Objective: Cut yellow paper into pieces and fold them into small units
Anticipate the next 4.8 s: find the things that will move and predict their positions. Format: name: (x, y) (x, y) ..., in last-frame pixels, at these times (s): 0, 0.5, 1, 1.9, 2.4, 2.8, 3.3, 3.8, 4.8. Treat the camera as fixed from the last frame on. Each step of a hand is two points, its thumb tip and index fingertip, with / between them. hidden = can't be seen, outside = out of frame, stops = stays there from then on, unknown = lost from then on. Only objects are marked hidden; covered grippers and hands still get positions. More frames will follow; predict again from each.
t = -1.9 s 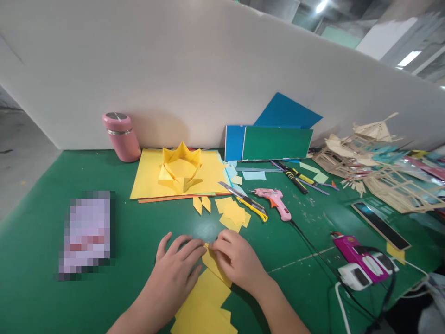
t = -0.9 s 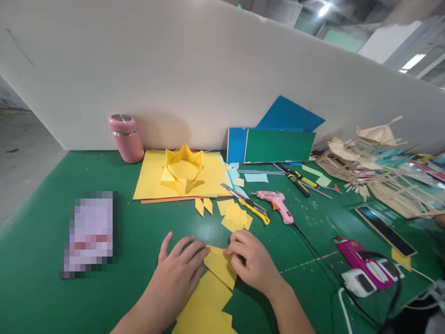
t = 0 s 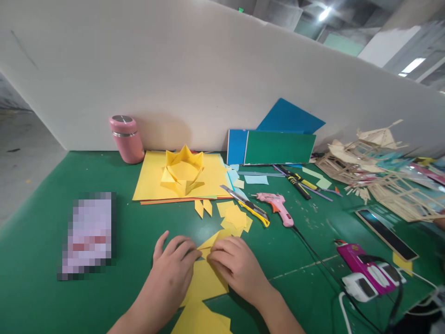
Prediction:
left hand: (188, 257)/(202, 259) (184, 260)/(203, 255) (193, 263)/(207, 269) (202, 255)/(206, 265) (200, 256)/(205, 264) (198, 257)/(204, 262) (200, 254)/(204, 261) (201, 254)/(205, 262) (199, 262)/(209, 274)
right hand: (210, 259)/(207, 264) (211, 254)/(208, 262) (215, 253)/(216, 262) (213, 252)/(215, 260) (212, 252)/(215, 259) (212, 252)/(216, 259) (211, 252)/(216, 258) (215, 251)/(215, 254) (217, 273)/(210, 284)

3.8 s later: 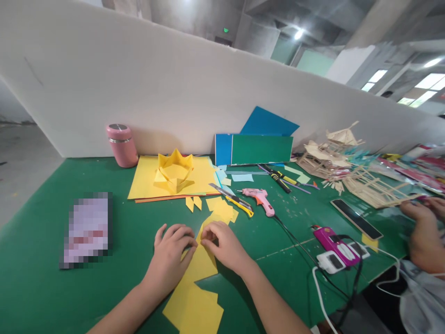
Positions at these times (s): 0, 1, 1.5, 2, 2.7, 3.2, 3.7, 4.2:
small yellow folded paper piece: (204, 232) (204, 235) (205, 238) (200, 236) (196, 235) (195, 237) stops
left hand: (191, 243)/(196, 250) (189, 248)/(198, 258) (189, 250)/(198, 263) (187, 251)/(205, 256) (177, 268)/(209, 255) (180, 270)/(208, 251) (195, 269)/(209, 251) (196, 268)/(209, 252)
right hand: (205, 241)/(204, 242) (205, 256)/(198, 265) (202, 276)/(217, 294) unknown

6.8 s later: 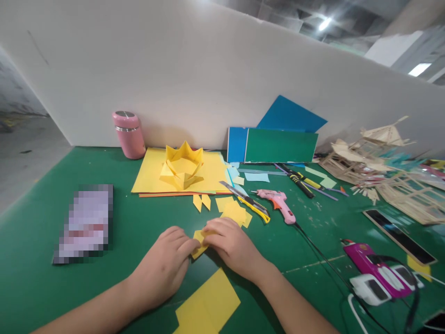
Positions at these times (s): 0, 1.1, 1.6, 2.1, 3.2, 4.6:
small yellow folded paper piece: (200, 244) (205, 235) stops
left hand: (184, 248)/(198, 255) (189, 255)/(206, 254) (190, 258)/(211, 258) (187, 250)/(205, 249) (187, 251)/(206, 249) (188, 252)/(203, 253)
right hand: (207, 238)/(202, 247) (208, 243)/(207, 250) (210, 243)/(207, 250) (209, 250)/(206, 251) (208, 247)/(210, 256) (207, 241)/(212, 246)

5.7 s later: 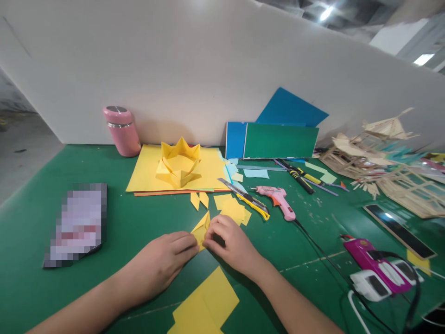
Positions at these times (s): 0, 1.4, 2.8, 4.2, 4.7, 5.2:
left hand: (187, 253)/(204, 257) (183, 259)/(205, 259) (186, 251)/(195, 260) (194, 244)/(192, 254) (196, 244)/(197, 251) (194, 241)/(197, 251)
right hand: (204, 240)/(209, 244) (202, 239)/(209, 242) (206, 249)/(206, 254) (202, 243)/(207, 247) (205, 241)/(205, 245) (205, 241)/(205, 245)

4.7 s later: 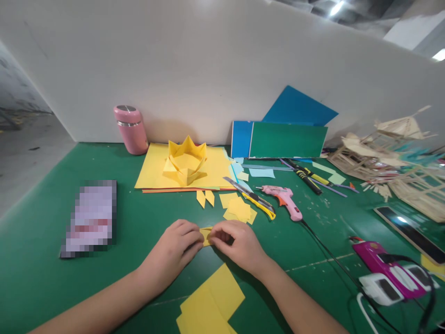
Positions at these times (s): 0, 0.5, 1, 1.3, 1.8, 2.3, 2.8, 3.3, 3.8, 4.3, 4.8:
left hand: (202, 240)/(203, 247) (200, 237)/(203, 247) (199, 239)/(202, 245) (200, 239)/(202, 246) (200, 239)/(200, 244) (200, 234)/(199, 245) (200, 237)/(200, 245) (200, 239)/(200, 244) (201, 240)/(200, 243) (200, 239)/(200, 243) (200, 240)/(199, 238)
right hand: (210, 238)/(211, 242) (211, 238)/(210, 241) (210, 247)/(209, 253) (209, 247)/(209, 252) (209, 244)/(211, 247) (210, 242)/(210, 244) (210, 241)/(210, 244) (209, 240)/(209, 244) (209, 240)/(209, 244) (215, 239)/(211, 237) (214, 242)/(204, 225)

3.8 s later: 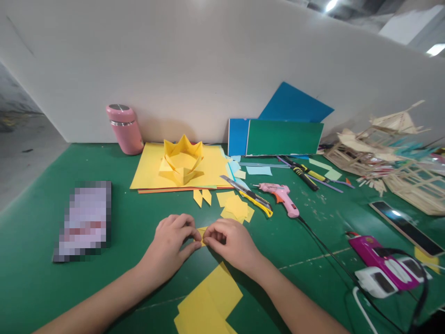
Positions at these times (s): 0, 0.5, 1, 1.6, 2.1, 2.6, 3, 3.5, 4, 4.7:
small yellow folded paper piece: (202, 236) (204, 236) (209, 239) (210, 246) stops
left hand: (198, 239)/(197, 243) (197, 238)/(197, 243) (197, 240)/(196, 238) (185, 256)/(200, 254) (185, 259)/(203, 252) (185, 256)/(204, 251) (187, 257)/(205, 254) (188, 255)/(205, 253) (188, 252)/(206, 256) (188, 254)/(205, 257)
right hand: (206, 239)/(206, 243) (212, 239)/(208, 236) (211, 242)/(201, 224) (207, 237)/(206, 240) (208, 240)/(204, 246) (207, 241)/(203, 248) (207, 241)/(203, 249) (208, 243)/(202, 248) (212, 243)/(205, 249) (215, 241)/(220, 254)

